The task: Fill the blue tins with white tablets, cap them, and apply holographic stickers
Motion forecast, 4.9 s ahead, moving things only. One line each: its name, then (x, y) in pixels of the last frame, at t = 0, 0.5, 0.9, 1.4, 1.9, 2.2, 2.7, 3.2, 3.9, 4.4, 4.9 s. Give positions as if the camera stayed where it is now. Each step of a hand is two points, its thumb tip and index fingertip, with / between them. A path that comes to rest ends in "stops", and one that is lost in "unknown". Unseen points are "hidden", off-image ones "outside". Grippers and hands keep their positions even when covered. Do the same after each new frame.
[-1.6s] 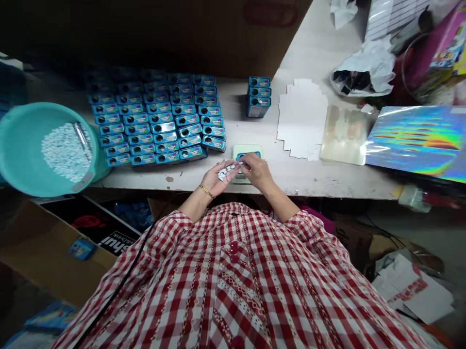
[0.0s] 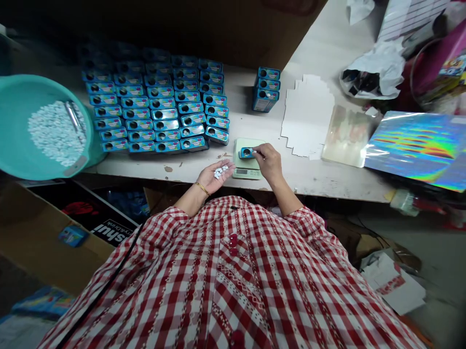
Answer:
blue tin: (248, 152) (248, 152) (248, 154) (217, 143) stops
blue tin: (267, 98) (267, 98) (267, 98) (267, 98) (258, 107) (252, 152) (257, 155) stops
handful of white tablets: (221, 172) (212, 190) (206, 187) (199, 184) (206, 180) (215, 179) (221, 184) (215, 193) (234, 169) (224, 178) (214, 193)
left hand: (223, 163)/(230, 159) (214, 182)/(218, 182) (208, 179)/(212, 177) (201, 177)/(204, 173) (207, 174)/(210, 170) (217, 171)/(221, 168) (222, 175)/(227, 173) (220, 184)/(223, 183) (237, 160)/(242, 158) (225, 168)/(232, 163) (217, 181)/(222, 180)
right hand: (253, 153)/(249, 152) (226, 188)/(219, 191) (255, 157)/(251, 147) (235, 132)/(234, 125) (268, 108)/(260, 113) (259, 153)/(255, 157) (235, 181)/(228, 175) (222, 196)/(216, 192) (250, 160)/(243, 158) (238, 173)/(231, 170) (219, 194)/(213, 191)

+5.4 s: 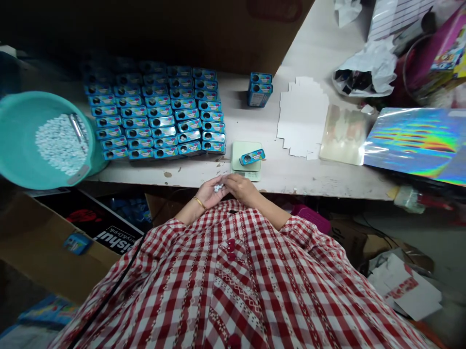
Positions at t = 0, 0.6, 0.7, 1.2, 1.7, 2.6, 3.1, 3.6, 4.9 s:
blue tin: (252, 157) (252, 157) (252, 157) (252, 157) (250, 159) (251, 158) (251, 158) (246, 160) (211, 156)
blue tin: (260, 91) (260, 91) (260, 91) (260, 91) (260, 91) (260, 91) (260, 91) (260, 91) (246, 144)
handful of white tablets: (218, 188) (221, 177) (214, 178) (201, 184) (199, 186) (216, 183) (203, 188) (200, 189) (206, 181)
left hand: (222, 177)/(227, 175) (222, 168)/(229, 164) (216, 170)/(223, 165) (203, 177)/(209, 171) (200, 179)/(205, 173) (223, 177)/(225, 170) (206, 183)/(207, 178) (203, 184)/(205, 178) (206, 173)/(211, 171)
right hand: (225, 187)/(219, 184) (255, 157)/(250, 156) (264, 155)/(258, 154) (257, 163)/(259, 148) (254, 164)/(252, 148) (259, 157)/(255, 152) (255, 163)/(254, 145) (250, 164)/(246, 155) (255, 146)/(249, 145)

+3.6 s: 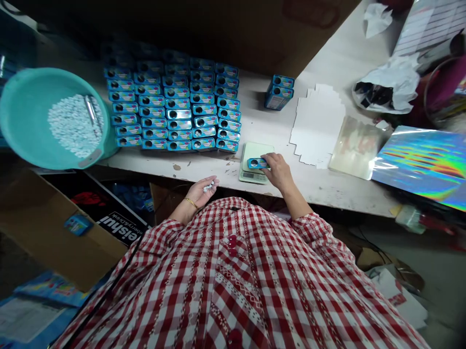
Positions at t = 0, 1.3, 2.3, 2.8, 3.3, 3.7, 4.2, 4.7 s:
blue tin: (258, 163) (223, 155) stops
blue tin: (280, 95) (261, 147) (259, 161) (259, 161) (259, 160) (253, 169) (257, 169) (260, 167)
handful of white tablets: (209, 186) (217, 179) (218, 192) (223, 184) (227, 177) (233, 173) (235, 172) (239, 170)
left hand: (212, 182)/(215, 176) (217, 172)/(223, 170) (219, 176)/(231, 175) (225, 179)/(232, 182) (228, 169)/(233, 168) (232, 161)/(237, 158) (236, 161)/(242, 158) (239, 159)/(244, 156)
right hand: (262, 168)/(259, 158) (270, 150)/(264, 148) (219, 193)/(215, 187) (224, 195)/(219, 192) (260, 165)/(262, 155) (255, 175)/(251, 165) (257, 177)/(251, 168) (259, 176)/(254, 166)

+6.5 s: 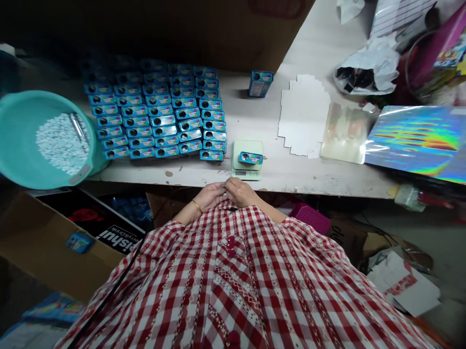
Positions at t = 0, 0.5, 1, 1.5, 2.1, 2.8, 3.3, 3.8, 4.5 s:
blue tin: (250, 158) (250, 158) (250, 158) (245, 128) (231, 96) stops
blue tin: (261, 82) (261, 82) (261, 82) (261, 82) (258, 82) (249, 152) stops
handful of white tablets: hidden (227, 181) (208, 187) (196, 184) (193, 189) (209, 182) (210, 179) (230, 173) (237, 156)
left hand: (227, 190)/(229, 185) (229, 177)/(231, 174) (210, 181)/(212, 177) (198, 179)/(199, 174) (195, 184)/(194, 179) (211, 176)/(214, 172) (214, 183)/(214, 175) (231, 169)/(232, 166) (243, 157)/(244, 152)
right hand: (226, 191)/(223, 190) (248, 162)/(245, 163) (256, 164)/(262, 147) (248, 134)/(246, 123) (265, 86)/(263, 73) (259, 161)/(258, 148) (270, 172)/(267, 168) (244, 177)/(238, 169) (246, 157)/(240, 153)

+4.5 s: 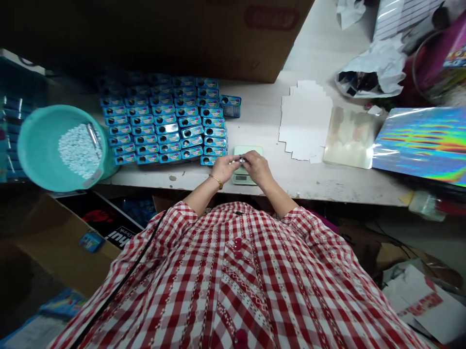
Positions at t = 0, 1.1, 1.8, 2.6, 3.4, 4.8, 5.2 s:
blue tin: (246, 159) (250, 159) (248, 159) (246, 159) (245, 161) (232, 117) (232, 117)
teal basin of white tablets: (63, 148) (63, 148) (63, 148) (63, 148) (63, 148) (54, 152) (72, 148)
left hand: (241, 163)/(242, 158) (240, 162)/(245, 161) (207, 156)/(207, 155) (199, 165)/(201, 167) (230, 158)/(234, 161) (32, 189)/(30, 189) (60, 232)/(58, 229)
right hand: (244, 162)/(239, 158) (266, 184)/(262, 183) (271, 179)/(273, 167) (250, 164)/(246, 154) (250, 168)/(245, 156) (182, 186)/(190, 183) (85, 165)/(95, 163)

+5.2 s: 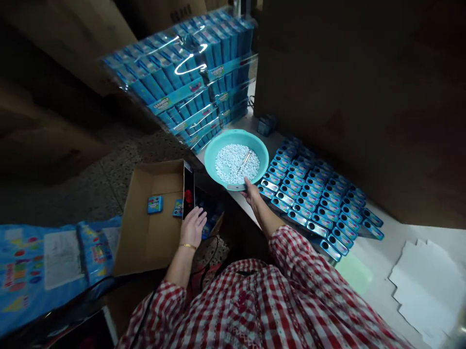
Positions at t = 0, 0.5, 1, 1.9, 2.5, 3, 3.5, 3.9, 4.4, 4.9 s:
teal basin of white tablets: (236, 159) (222, 164) (354, 256) outside stops
pale green digital scale: (353, 274) (353, 274) (353, 274) (353, 274) (353, 274) (352, 286) (333, 267) (337, 276) outside outside
left hand: (199, 213)/(198, 208) (206, 218)/(209, 214) (288, 257)/(289, 257) outside outside/(419, 347) (421, 340)/(406, 327) (355, 283)/(350, 282) (353, 284)/(353, 287) outside/(407, 345) outside/(407, 345)
right hand: (243, 179)/(244, 180) (256, 206)/(257, 200) outside outside unknown

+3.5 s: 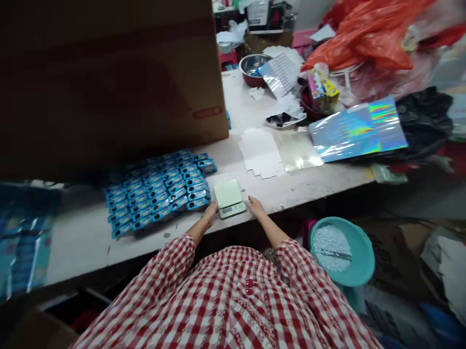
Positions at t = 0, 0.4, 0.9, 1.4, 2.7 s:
pale green digital scale: (229, 198) (233, 200) (326, 191) (341, 178) (345, 171)
left hand: (221, 199)/(224, 200) (224, 200)/(228, 200) (259, 194)/(260, 194) (266, 191)/(265, 191) (242, 206)/(241, 208)
right hand: (244, 202)/(244, 198) (244, 202)/(244, 195) (335, 201)/(337, 196) (340, 186)/(346, 182) (278, 170)/(277, 170)

